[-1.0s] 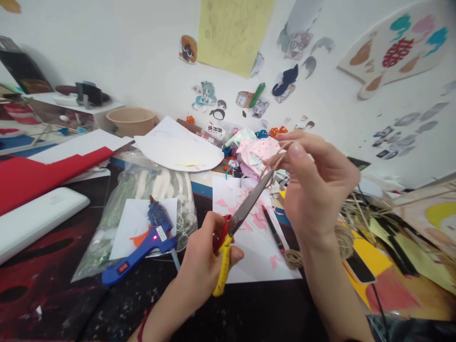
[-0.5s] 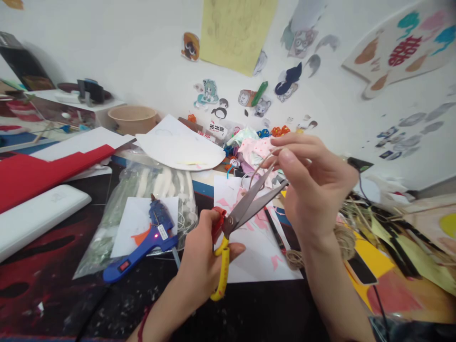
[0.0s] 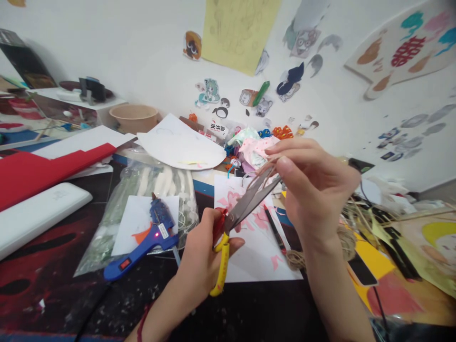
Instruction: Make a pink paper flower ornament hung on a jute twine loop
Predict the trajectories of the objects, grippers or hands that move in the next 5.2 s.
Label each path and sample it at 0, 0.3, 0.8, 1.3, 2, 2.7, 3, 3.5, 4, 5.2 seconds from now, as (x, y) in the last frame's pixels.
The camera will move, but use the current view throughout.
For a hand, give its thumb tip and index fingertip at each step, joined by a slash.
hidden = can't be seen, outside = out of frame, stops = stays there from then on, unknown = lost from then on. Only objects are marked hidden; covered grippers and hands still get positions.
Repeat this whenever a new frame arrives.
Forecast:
scissors with yellow and red handles: (230, 221) (230, 222) (232, 223) (233, 224) (233, 225) (230, 223) (233, 221) (293, 134) outside (451, 37)
pink paper flower on a jute twine loop: (271, 166) (271, 166) (271, 167) (274, 168) (273, 168) (282, 166) (308, 154) (437, 145) outside (407, 134)
left hand: (238, 232)/(223, 224) (242, 234)/(223, 231) (246, 237)/(224, 235) (248, 238)/(226, 236) (248, 240)/(224, 238) (240, 237)/(221, 237) (235, 238)/(227, 232) (344, 167)/(296, 147) outside outside/(397, 83)
right hand: (277, 163)/(276, 164) (278, 163)/(278, 166) (279, 164)/(280, 168) (285, 167)/(283, 173) (283, 166)/(284, 172) (292, 155)/(292, 159) (322, 140)/(321, 142) outside unknown

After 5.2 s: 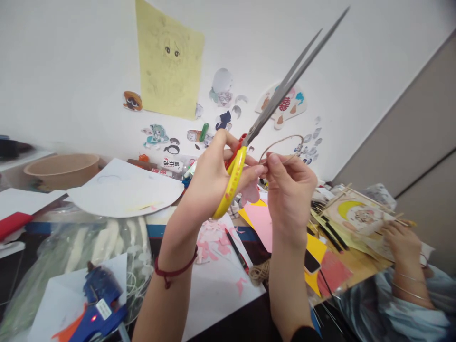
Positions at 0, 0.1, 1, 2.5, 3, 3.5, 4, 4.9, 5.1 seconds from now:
scissors with yellow and red handles: (248, 139) (243, 137) (237, 148) (267, 163) (264, 162) (250, 154) (256, 162) (263, 163) (262, 163)
pink paper flower on a jute twine loop: (256, 179) (256, 179) (239, 191) (288, 177) (278, 177) (275, 174) (273, 177) stops
left hand: (274, 170)/(239, 156) (271, 169)/(235, 155) (250, 189)/(223, 164) (270, 182)/(246, 167) (266, 182)/(237, 173) (252, 174)/(232, 169) (260, 184)/(243, 171) (260, 184)/(241, 174) (257, 184)/(240, 175)
right hand: (268, 155)/(270, 161) (267, 156)/(269, 161) (240, 186)/(244, 180) (301, 156)/(307, 155) (293, 156)/(296, 158) (290, 156)/(292, 158) (285, 161)/(291, 158) stops

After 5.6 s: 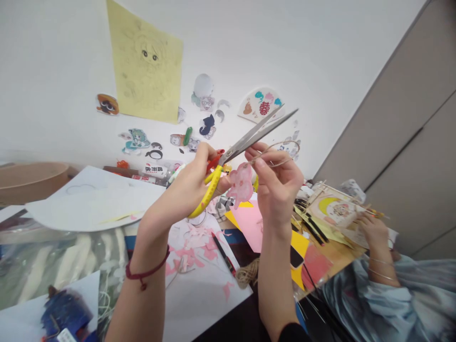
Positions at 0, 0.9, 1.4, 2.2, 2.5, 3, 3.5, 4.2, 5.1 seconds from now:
scissors with yellow and red handles: (225, 157) (232, 166) (229, 165) (223, 143) (217, 142) (218, 141) (222, 148) (223, 148) (226, 150)
pink paper flower on a jute twine loop: (245, 177) (243, 181) (247, 179) (239, 163) (233, 166) (230, 186) stops
left hand: (233, 179)/(216, 170) (236, 186)/(213, 175) (232, 183)/(208, 176) (246, 162)/(216, 154) (243, 163)/(214, 154) (248, 166)/(217, 158) (246, 170)/(217, 160) (245, 176)/(216, 163) (240, 174)/(217, 162)
right hand: (255, 162)/(261, 161) (252, 166)/(260, 164) (256, 164)/(263, 164) (235, 170)/(238, 168) (230, 173)/(234, 170) (239, 165)/(238, 161) (235, 169)/(238, 169) (238, 164)/(242, 167) (241, 164)/(240, 173)

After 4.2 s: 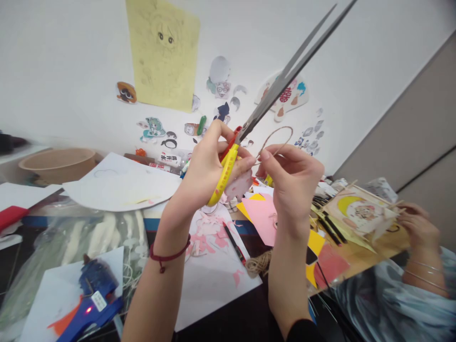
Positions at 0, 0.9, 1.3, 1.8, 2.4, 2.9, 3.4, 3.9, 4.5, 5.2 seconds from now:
scissors with yellow and red handles: (243, 133) (246, 135) (254, 143) (253, 138) (258, 136) (256, 133) (257, 140) (263, 145) (260, 137) (261, 139)
pink paper flower on a jute twine loop: (248, 174) (250, 173) (251, 184) (257, 176) (256, 169) (256, 169) (255, 179) (265, 188) (259, 181) (262, 173)
left hand: (266, 164)/(235, 149) (260, 162)/(235, 148) (264, 166)/(240, 153) (270, 167)/(242, 151) (264, 159)/(240, 147) (269, 158)/(239, 145) (262, 168)/(242, 151) (281, 177)/(251, 158) (277, 168)/(246, 152) (280, 170)/(247, 153)
right hand: (259, 151)/(263, 155) (262, 152)/(259, 162) (251, 161)/(253, 161) (262, 150)/(264, 154) (272, 149)/(268, 148) (269, 152)/(271, 158) (276, 153)/(279, 158) (283, 147)/(281, 167) (265, 160)/(268, 160) (264, 157)/(270, 161)

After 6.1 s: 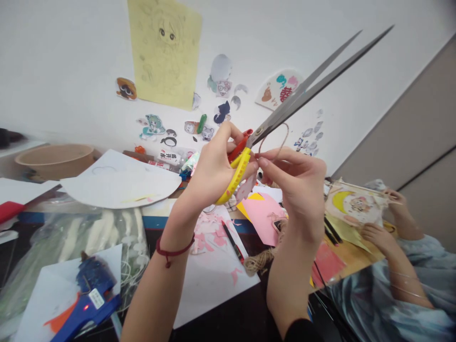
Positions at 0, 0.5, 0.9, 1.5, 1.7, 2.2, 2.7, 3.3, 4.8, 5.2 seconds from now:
scissors with yellow and red handles: (256, 136) (242, 128) (243, 129) (253, 132) (268, 144) (273, 151) (271, 152) (258, 143) (275, 154) (273, 155)
pink paper flower on a jute twine loop: (252, 175) (253, 173) (246, 177) (264, 163) (281, 163) (290, 161) (280, 161) (279, 156) (282, 174) (282, 174)
left hand: (272, 169)/(243, 151) (271, 156)/(238, 142) (267, 158)/(235, 142) (275, 157)/(247, 138) (277, 172)/(250, 144) (288, 172)/(253, 152) (286, 174)/(250, 158) (275, 163)/(240, 157) (286, 179)/(253, 162) (284, 180)/(251, 163)
right hand: (258, 160)/(259, 157) (256, 158)/(262, 162) (250, 163)/(252, 162) (266, 147)/(270, 151) (286, 143)/(290, 148) (299, 146)/(305, 148) (297, 146)/(304, 144) (295, 144)/(298, 148) (300, 148)/(301, 147) (300, 148)/(303, 149)

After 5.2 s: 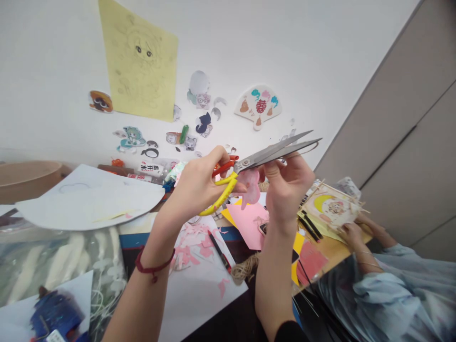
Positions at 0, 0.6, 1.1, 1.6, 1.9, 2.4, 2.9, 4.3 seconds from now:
scissors with yellow and red handles: (243, 164) (223, 150) (216, 145) (216, 148) (196, 128) (138, 196) (126, 240) hidden
pink paper flower on a jute twine loop: (252, 181) (251, 176) (246, 175) (242, 178) (247, 190) (255, 231) (254, 238) (248, 235)
left hand: (254, 187)/(225, 173) (231, 167)/(212, 162) (231, 162)/(212, 151) (229, 163)/(206, 146) (218, 145)/(188, 133) (151, 238)/(106, 183) (126, 286)/(92, 222) unknown
right hand: (264, 158)/(267, 158) (262, 154)/(265, 159) (255, 154)/(260, 158) (247, 161)/(250, 165) (248, 178)/(249, 179) (231, 214)/(234, 217) (224, 233)/(231, 232) (226, 221)/(232, 228)

